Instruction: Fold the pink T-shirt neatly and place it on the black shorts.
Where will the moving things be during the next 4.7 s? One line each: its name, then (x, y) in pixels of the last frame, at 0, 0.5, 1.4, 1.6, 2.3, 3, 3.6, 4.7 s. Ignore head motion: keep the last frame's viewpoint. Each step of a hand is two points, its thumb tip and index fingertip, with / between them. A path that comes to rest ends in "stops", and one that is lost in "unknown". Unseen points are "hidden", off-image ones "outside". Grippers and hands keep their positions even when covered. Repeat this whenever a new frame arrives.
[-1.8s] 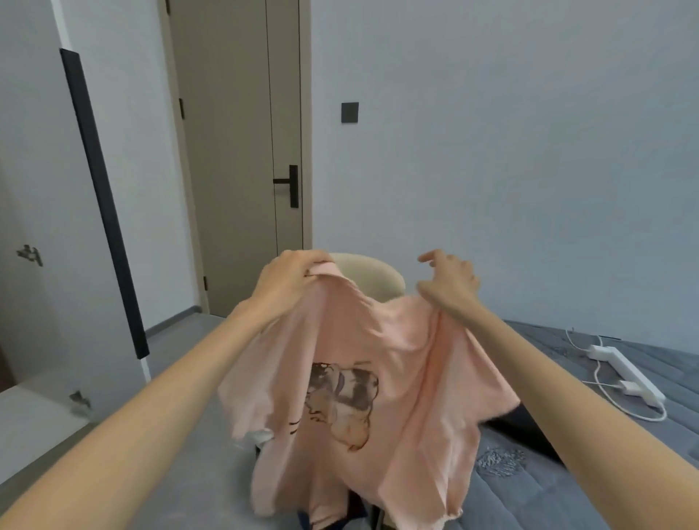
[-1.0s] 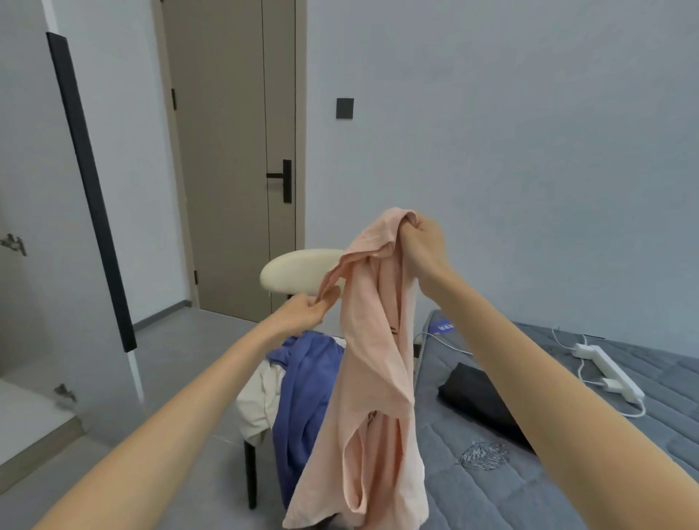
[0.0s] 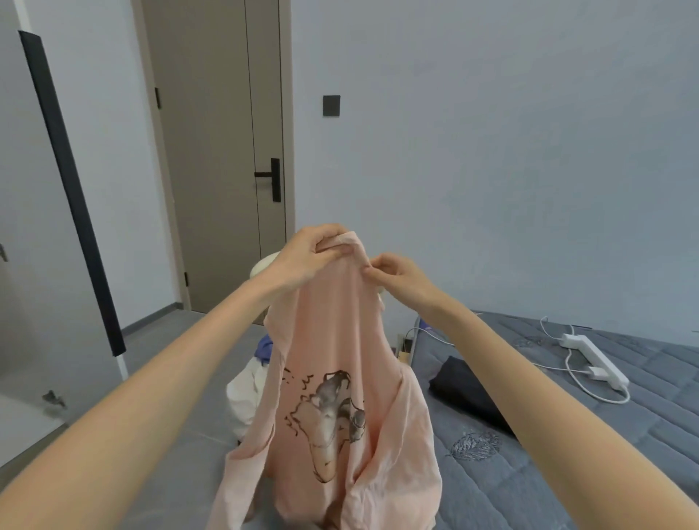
pink T-shirt with dog print: (333, 410) (376, 400) (370, 416) (399, 405) (413, 377) (424, 390) (585, 382) outside
left hand: (350, 246)/(353, 252) (352, 289)/(343, 294) (364, 248)/(361, 250) (371, 278)/(356, 270) (404, 365)/(399, 353) (361, 225)/(362, 244) (470, 55)/(456, 112) (494, 359)/(485, 373)
right hand: (360, 270)/(358, 272) (397, 208)/(398, 215) (384, 257)/(387, 264) (409, 229)/(410, 230) (466, 187)/(466, 184) (572, 248)/(593, 238) outside (693, 439)/outside

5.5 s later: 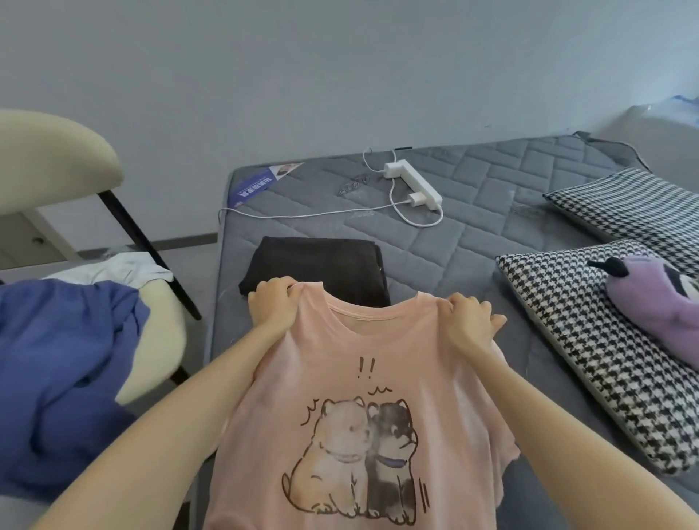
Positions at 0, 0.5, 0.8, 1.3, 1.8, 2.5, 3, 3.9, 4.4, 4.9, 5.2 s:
pink T-shirt with dog print: (358, 443) (356, 462) (357, 469) (346, 475) (362, 472) (364, 481) (368, 490) (351, 476) (339, 461) (332, 443) (342, 446)
left hand: (293, 280)/(297, 287) (348, 369)/(341, 337) (340, 391)/(319, 356) (424, 429)/(400, 383) (426, 433)/(400, 384) (425, 442)/(402, 387) (367, 408)/(368, 398) (220, 448)/(218, 422) (171, 404)/(177, 398) (132, 354)/(134, 355) (173, 383)/(160, 381)
right hand: (453, 299)/(449, 310) (382, 377)/(385, 353) (416, 380)/(413, 357) (518, 418)/(511, 444) (578, 403)/(571, 409) (548, 456)/(591, 437) (512, 428)/(513, 400) (282, 345)/(259, 329) (269, 326)/(256, 311) (254, 348)/(248, 314) (257, 357)/(266, 323)

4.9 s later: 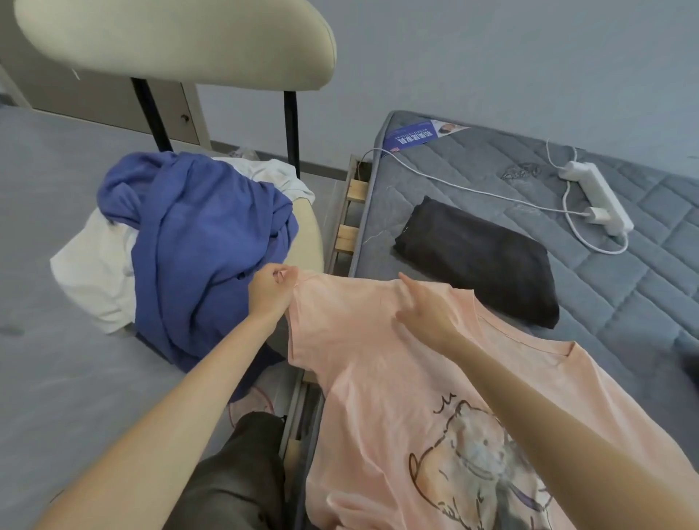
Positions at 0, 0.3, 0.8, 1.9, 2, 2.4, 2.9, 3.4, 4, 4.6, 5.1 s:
pink T-shirt with dog print: (470, 448) (473, 453) (479, 473) (483, 490) (480, 483) (477, 484) (483, 496) (482, 495) (484, 500) (490, 520) (478, 517)
left hand: (293, 267)/(291, 269) (317, 311)/(301, 302) (313, 277)/(311, 266) (346, 387)/(348, 380) (341, 386)/(344, 382) (337, 394)/(336, 393) (389, 387)/(387, 384) (394, 390)/(395, 360) (399, 397)/(362, 343) (432, 393)/(432, 344) (582, 485)/(586, 437)
right hand: (399, 310)/(402, 273) (396, 319)/(409, 288) (425, 317)/(432, 290) (376, 292)/(387, 288) (376, 286)/(387, 287) (395, 283)/(394, 291) (418, 314)/(429, 330) (434, 336)/(428, 318) (394, 329)/(394, 300) (487, 340)/(477, 321) outside

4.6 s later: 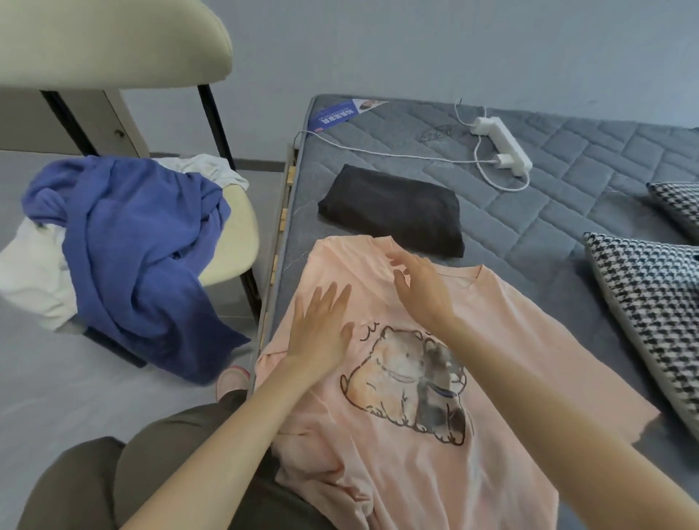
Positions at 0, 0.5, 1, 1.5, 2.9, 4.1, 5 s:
pink T-shirt with dog print: (410, 410) (407, 415) (397, 412) (413, 414) (394, 412) (403, 413) (398, 397)
left hand: (351, 318)/(347, 279) (480, 367)/(484, 331) (496, 452)/(489, 372) (480, 440)/(488, 371) (458, 343)/(462, 346) (440, 337)/(440, 306) (353, 288)/(374, 232)
right hand: (395, 269)/(386, 255) (598, 392)/(602, 373) (615, 409)/(651, 436) (632, 352)/(626, 367) (556, 317)/(527, 302) (501, 349)/(499, 323) (500, 330)/(508, 264)

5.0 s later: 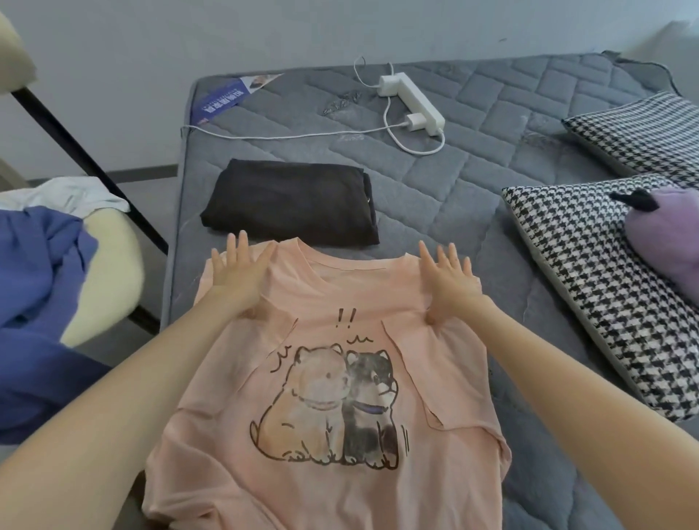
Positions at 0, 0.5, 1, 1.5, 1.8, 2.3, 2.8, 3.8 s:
pink T-shirt with dog print: (328, 421) (332, 420) (334, 386) (343, 337) (342, 339) (342, 336) (341, 332) (340, 353)
left hand: (258, 308)/(270, 237) (257, 311)/(256, 266) (212, 227)/(221, 226) (234, 190)/(245, 194) (244, 203)/(246, 181) (288, 203)/(280, 191) (284, 184)/(287, 183) (294, 278)/(303, 248)
right hand: (429, 315)/(425, 242) (438, 302)/(431, 292) (477, 237)/(468, 238) (475, 204)/(465, 208) (455, 219)/(457, 194) (410, 207)/(397, 210) (404, 228)/(404, 228) (355, 312)/(345, 285)

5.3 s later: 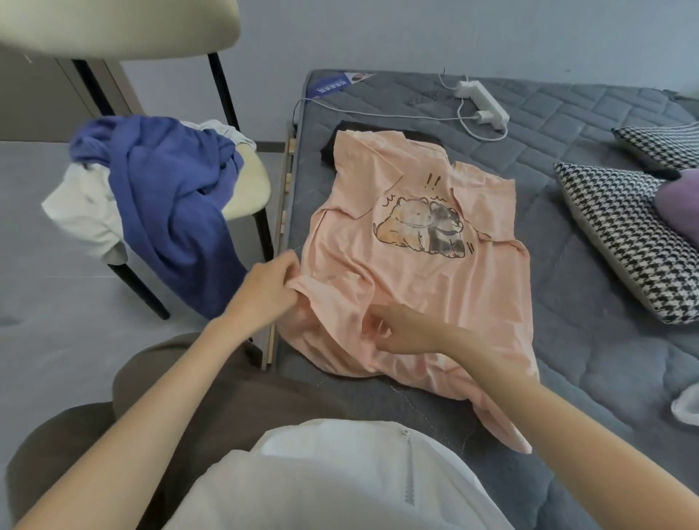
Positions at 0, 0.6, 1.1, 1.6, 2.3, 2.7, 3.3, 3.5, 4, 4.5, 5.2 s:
pink T-shirt with dog print: (415, 273) (414, 280) (409, 270) (417, 282) (417, 295) (418, 306) (415, 292) (420, 280) (415, 253) (418, 236) (417, 239)
left hand: (290, 286)/(294, 281) (238, 286)/(256, 271) (228, 246)/(244, 227) (226, 238)/(233, 214) (245, 302)/(255, 295) (314, 367)/(329, 343) (330, 361)/(345, 353) (326, 326)/(325, 330) (303, 234)/(315, 239) (338, 191)/(341, 173) (304, 235)/(305, 243)
right hand: (381, 340)/(365, 331) (384, 365)/(367, 334) (484, 323)/(482, 307) (589, 342)/(576, 319) (570, 406)/(566, 394) (447, 453)/(426, 382) (473, 377)/(474, 389) (473, 349)/(474, 361) (493, 267)/(480, 267) (485, 230)/(471, 216) (381, 292)/(382, 273)

